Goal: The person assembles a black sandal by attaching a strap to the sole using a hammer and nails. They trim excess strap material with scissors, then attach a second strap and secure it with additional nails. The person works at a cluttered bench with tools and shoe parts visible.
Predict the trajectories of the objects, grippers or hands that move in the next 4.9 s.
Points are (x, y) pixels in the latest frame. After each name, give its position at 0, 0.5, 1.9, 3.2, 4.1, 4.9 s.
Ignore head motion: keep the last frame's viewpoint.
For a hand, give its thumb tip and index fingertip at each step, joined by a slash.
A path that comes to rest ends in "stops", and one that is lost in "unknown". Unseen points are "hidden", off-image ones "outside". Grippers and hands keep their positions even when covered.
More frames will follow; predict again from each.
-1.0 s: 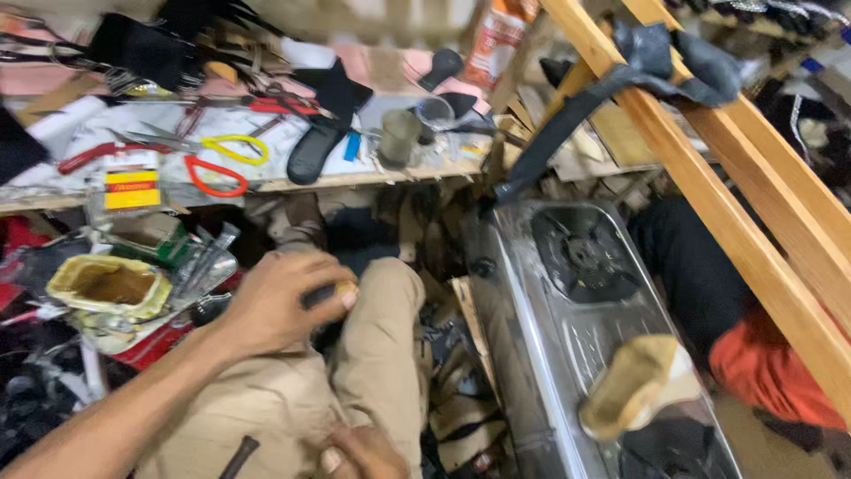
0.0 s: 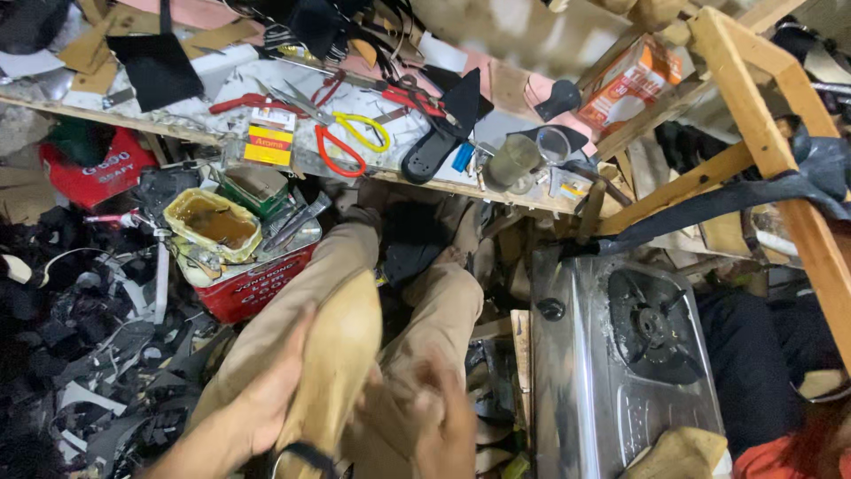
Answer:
wooden shoe last with black ankle strap: (332, 370) (349, 365) hidden hidden (306, 388) (308, 385)
black leather shoe upper: hidden hidden outside outside (316, 306) (321, 313)
left hand: (308, 311)/(377, 361) (333, 304)/(382, 339) (355, 225)/(359, 193) (439, 135)/(457, 75) (261, 363)/(253, 369) (274, 359)/(280, 372)
right hand: (405, 369)/(432, 330) (368, 299)/(360, 306) (485, 140)/(494, 115) (545, 36)/(506, 19) (358, 377)/(356, 364) (351, 380)/(350, 377)

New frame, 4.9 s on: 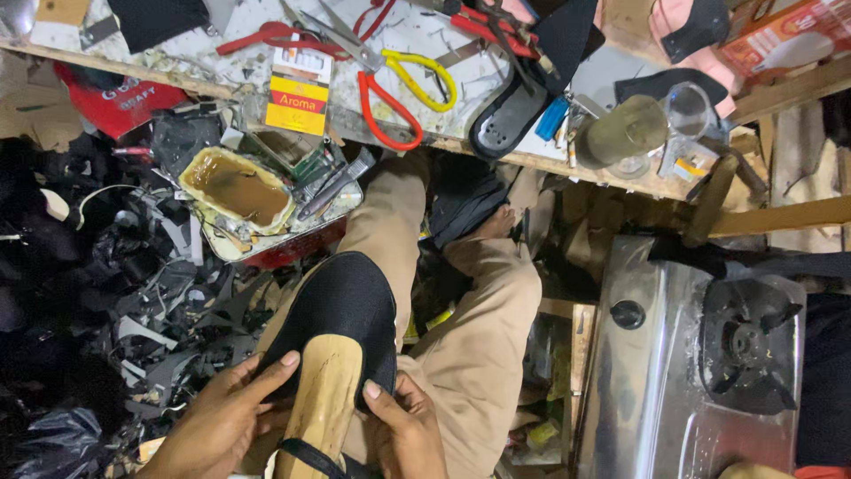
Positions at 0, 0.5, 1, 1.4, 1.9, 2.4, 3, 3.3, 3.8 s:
wooden shoe last with black ankle strap: (326, 386) (252, 436) (253, 451) (251, 452) outside (404, 419) (450, 335) (437, 325) (446, 326)
black leather shoe upper: (343, 303) (270, 360) (272, 376) (271, 376) (232, 451) (437, 384) (478, 321) (465, 317) (472, 325)
left hand: (288, 356)/(298, 359) (271, 400)/(302, 387) (296, 402)/(320, 396) (301, 405)/(319, 403) (284, 396)/(299, 398) (382, 392)/(367, 388) (429, 339)/(437, 302) (424, 341)/(428, 282) (422, 346)/(430, 288)
right hand: (373, 388)/(373, 381) (338, 443)/(338, 434) (341, 455)/(333, 447) (335, 454)/(333, 446) outside/(329, 422) (390, 435)/(388, 397) (440, 335)/(445, 324) (427, 326)/(431, 321) (431, 321)/(462, 300)

